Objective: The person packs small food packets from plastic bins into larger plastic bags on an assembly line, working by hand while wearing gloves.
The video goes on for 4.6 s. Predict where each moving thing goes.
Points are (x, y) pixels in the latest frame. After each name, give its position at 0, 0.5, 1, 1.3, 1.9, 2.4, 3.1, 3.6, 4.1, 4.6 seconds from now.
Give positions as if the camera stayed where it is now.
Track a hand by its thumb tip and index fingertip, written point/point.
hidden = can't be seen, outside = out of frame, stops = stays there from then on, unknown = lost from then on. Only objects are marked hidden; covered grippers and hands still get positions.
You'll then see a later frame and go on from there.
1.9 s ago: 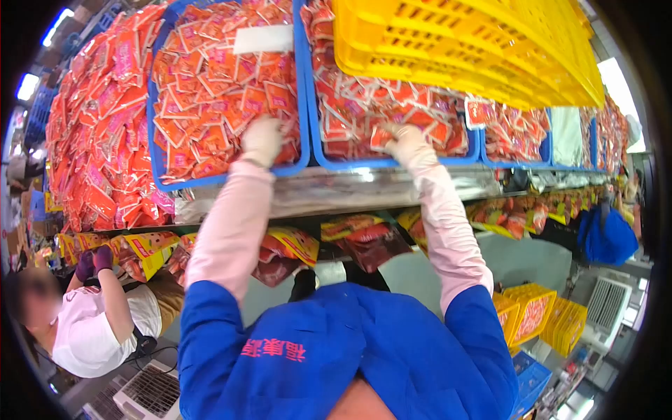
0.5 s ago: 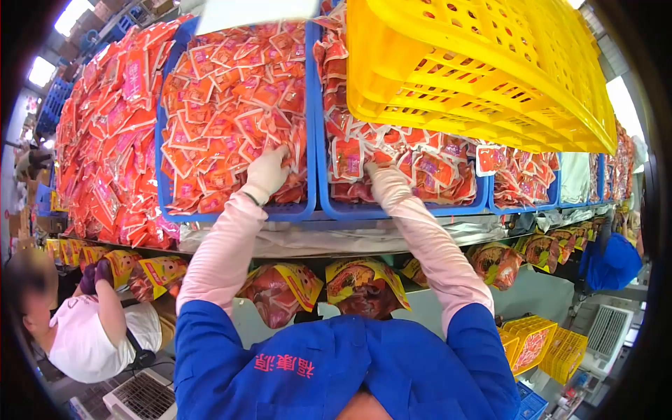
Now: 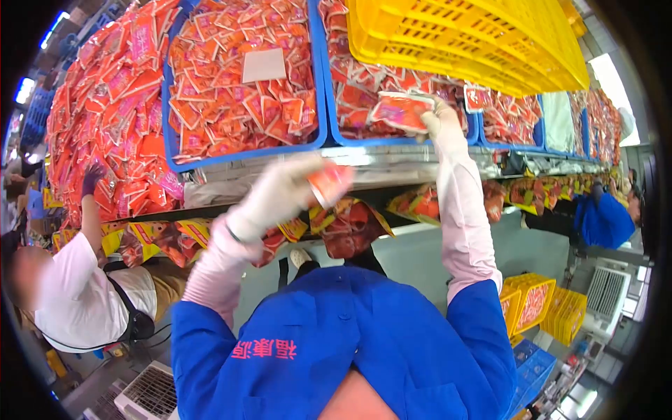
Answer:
small orange packet: hidden hidden hidden (260, 124) (290, 223) (288, 202) hidden hidden hidden hidden
red white-edged packet: hidden hidden hidden (382, 106) (310, 223) hidden hidden hidden hidden hidden
small orange packet: hidden hidden hidden hidden hidden hidden hidden (295, 107) (398, 235) hidden
red white-edged packet: hidden hidden hidden hidden hidden hidden hidden (387, 97) (416, 176) hidden
yellow printed plastic bag: (352, 226) (317, 221) (297, 204) (297, 204) (297, 204) (297, 204) (297, 204) hidden hidden hidden
yellow printed plastic bag: (418, 205) (418, 205) (418, 205) (418, 205) (305, 216) (223, 220) stops
yellow printed plastic bag: hidden hidden hidden (408, 209) (408, 209) (408, 209) (325, 218) (312, 199) stops
yellow printed plastic bag: hidden hidden hidden hidden hidden hidden (411, 205) (411, 205) (411, 205) (361, 216)
left hand: (333, 184)/(335, 171) (297, 256)/(297, 256) (297, 112)/(282, 106) (257, 136)/(256, 121) (296, 219)/(284, 211) (282, 208)/(277, 204) (316, 251)/(315, 250) (302, 117)/(293, 113) (384, 240)/(397, 232) (347, 222)/(352, 217)
right hand: (413, 110)/(410, 100) (316, 249)/(319, 249) (368, 121)/(365, 96) (383, 113)/(379, 106) (322, 225)/(323, 222) (372, 120)/(384, 114) (323, 238)/(324, 232) (391, 101)/(395, 87) (415, 183)/(400, 161) (363, 221)/(366, 216)

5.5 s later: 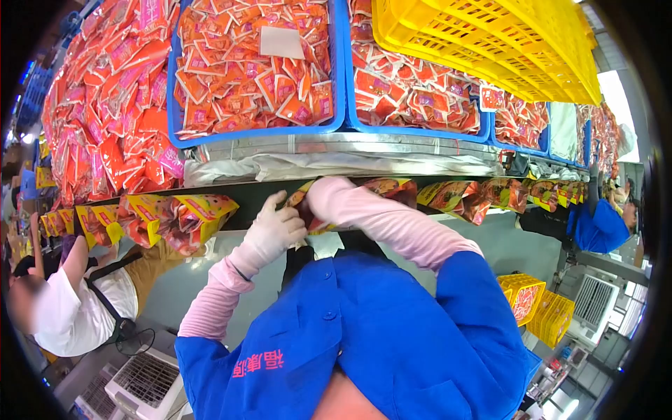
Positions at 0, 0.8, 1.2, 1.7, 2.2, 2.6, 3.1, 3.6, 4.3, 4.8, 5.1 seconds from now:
small orange packet: hidden hidden (286, 108) (267, 224) hidden hidden hidden hidden hidden hidden hidden
red white-edged packet: hidden hidden (382, 102) (336, 129) hidden hidden hidden hidden hidden hidden hidden
red white-edged packet: hidden hidden hidden hidden hidden (372, 92) (274, 209) hidden hidden hidden hidden
red white-edged packet: hidden hidden hidden hidden hidden hidden hidden hidden (315, 198) (275, 192) hidden
yellow printed plastic bag: (308, 207) (267, 203) (192, 210) (192, 210) (192, 210) hidden hidden hidden hidden hidden hidden
yellow printed plastic bag: hidden (266, 202) (266, 202) (266, 202) (252, 205) (232, 209) (206, 215) hidden hidden hidden hidden
yellow printed plastic bag: hidden hidden (322, 203) (322, 203) (322, 203) (322, 203) (283, 219) (263, 210) (263, 210) hidden hidden
left hand: (295, 234)/(299, 232) (253, 246)/(253, 245) (279, 119)/(268, 112) (248, 225)/(251, 216) (249, 245)/(244, 244) (281, 113)/(272, 109) (277, 232)/(272, 221) (250, 177)/(245, 179) (294, 225)/(291, 211) (271, 186)/(261, 184) (324, 100)/(313, 99)
right hand: (319, 211)/(321, 210) (285, 230)/(275, 218) (384, 99)/(392, 91) (330, 136)/(323, 117) (252, 228)/(250, 221) (378, 89)/(379, 79) (292, 221)/(280, 210) (311, 173)/(302, 166) (328, 203)/(335, 189) (294, 197)/(294, 193) (365, 105)/(360, 90)

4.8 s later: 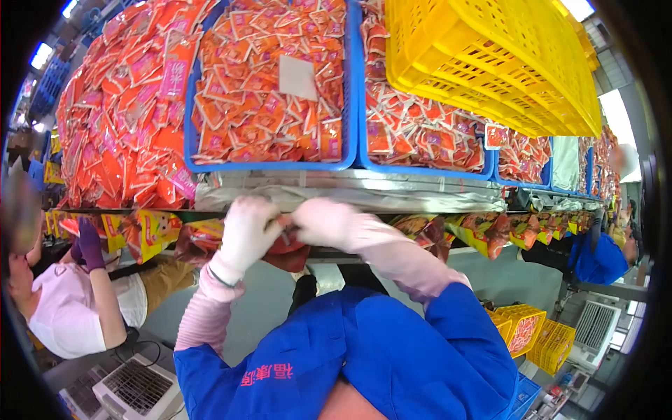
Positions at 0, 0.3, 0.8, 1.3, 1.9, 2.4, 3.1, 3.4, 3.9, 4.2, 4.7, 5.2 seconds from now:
red white-edged packet: hidden (371, 136) (406, 229) hidden hidden hidden hidden hidden hidden hidden hidden hidden
yellow printed plastic bag: hidden (395, 244) (383, 251) (347, 233) (320, 237) (320, 237) hidden hidden hidden hidden hidden hidden
yellow printed plastic bag: hidden hidden hidden (442, 222) (442, 222) (377, 236) (332, 245) (332, 245) (332, 245) (332, 245) hidden hidden
yellow printed plastic bag: hidden hidden hidden hidden hidden hidden (413, 234) (413, 234) (382, 227) (383, 215) stops
yellow printed plastic bag: hidden hidden hidden hidden hidden hidden hidden hidden hidden hidden (417, 228) (371, 228)
left hand: (284, 220)/(275, 218) (336, 137)/(326, 134) (374, 262)/(380, 247) (333, 251)/(332, 249) (313, 128)/(315, 127) (358, 256)/(358, 254) (305, 132)/(305, 127) (375, 207)/(391, 199) (357, 257)/(355, 257) (332, 171)/(329, 170) (346, 176)/(351, 172) (355, 259)/(351, 258)
right hand: (305, 232)/(305, 228) (375, 143)/(371, 127) (407, 237)/(399, 226) (360, 244)/(360, 242) (394, 132)/(399, 122) (381, 258)/(382, 257) (385, 147)/(385, 136) (394, 139)/(394, 135) (351, 253)/(354, 244) (382, 188)/(377, 186) (414, 152)/(404, 139) (341, 247)/(343, 242)

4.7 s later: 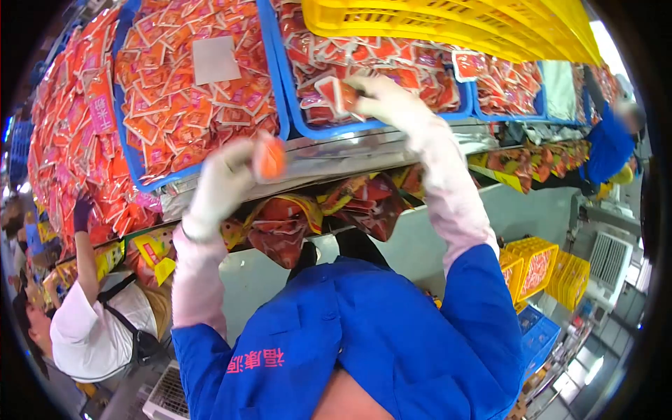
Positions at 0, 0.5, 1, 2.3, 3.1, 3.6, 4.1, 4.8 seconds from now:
yellow printed plastic bag: (368, 205) (334, 198) (301, 224) hidden hidden hidden hidden hidden
yellow printed plastic bag: hidden hidden hidden hidden (376, 216) (317, 211) (292, 212) (262, 233)
left hand: (266, 165)/(272, 156) (314, 243)/(310, 242) (266, 108)/(264, 101) (260, 127)/(256, 117) (355, 236)/(359, 228) (232, 253)/(224, 244) (176, 227)/(178, 225) (242, 125)/(238, 119)
right hand: (349, 109)/(338, 95) (309, 224)/(313, 216) (311, 94)/(309, 83) (298, 225)/(293, 213) (392, 231)/(386, 221) (333, 231)/(336, 228) (296, 231)/(297, 227) (343, 100)/(346, 94)

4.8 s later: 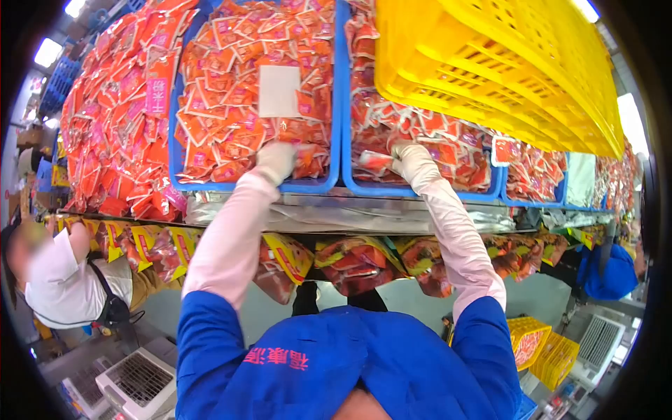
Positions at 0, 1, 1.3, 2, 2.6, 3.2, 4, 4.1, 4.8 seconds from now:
red white-edged packet: (378, 162) (296, 235) hidden hidden hidden hidden hidden hidden hidden
red white-edged packet: hidden hidden hidden (383, 161) (384, 175) (267, 237) hidden hidden hidden
red white-edged packet: hidden hidden hidden hidden hidden hidden (370, 160) (356, 165) hidden
yellow printed plastic bag: (357, 262) (302, 248) (270, 270) hidden hidden hidden hidden hidden hidden
yellow printed plastic bag: hidden hidden (338, 257) (338, 257) (338, 257) (256, 250) (202, 259) (202, 259) hidden
yellow printed plastic bag: hidden hidden hidden hidden (340, 291) (340, 291) (265, 268) (255, 269) (271, 270)
left hand: (290, 158)/(287, 152) (275, 292)/(274, 291) (256, 150)/(256, 130) (259, 75)/(250, 60) (241, 221)/(253, 199) (240, 288)/(241, 285) (253, 283)/(255, 270) (246, 288)/(246, 274) (269, 202)/(262, 185)
right hand: (389, 162)/(392, 157) (284, 277)/(286, 271) (353, 195)/(349, 170) (391, 174)/(395, 156) (391, 177)/(390, 165) (259, 272)/(256, 258) (372, 164)/(373, 152) (360, 174)/(361, 159) (376, 160)/(375, 140)

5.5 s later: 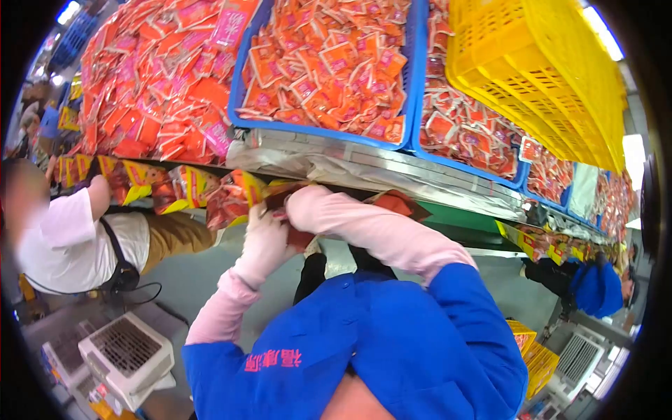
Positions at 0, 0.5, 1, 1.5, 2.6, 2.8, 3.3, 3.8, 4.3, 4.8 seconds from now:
yellow plastic crate: (536, 76) (536, 76) (536, 76) (536, 76) (562, 59) (566, 64) outside hidden hidden hidden
red white-edged packet: hidden (439, 121) (404, 140) hidden hidden hidden hidden hidden hidden hidden
red white-edged packet: hidden hidden hidden hidden hidden hidden hidden hidden (472, 88) (359, 230)
red white-edged packet: hidden hidden hidden hidden hidden hidden hidden hidden (479, 111) (402, 182)
left hand: (298, 241)/(288, 227) (371, 137)/(364, 124) (313, 209)/(317, 201) (374, 155)/(375, 125) unknown
right hand: (297, 219)/(303, 219) (437, 132)/(440, 120) (422, 150)/(410, 144) (439, 150)/(431, 137) (507, 152)/(512, 127) (592, 180)/(588, 179) unknown

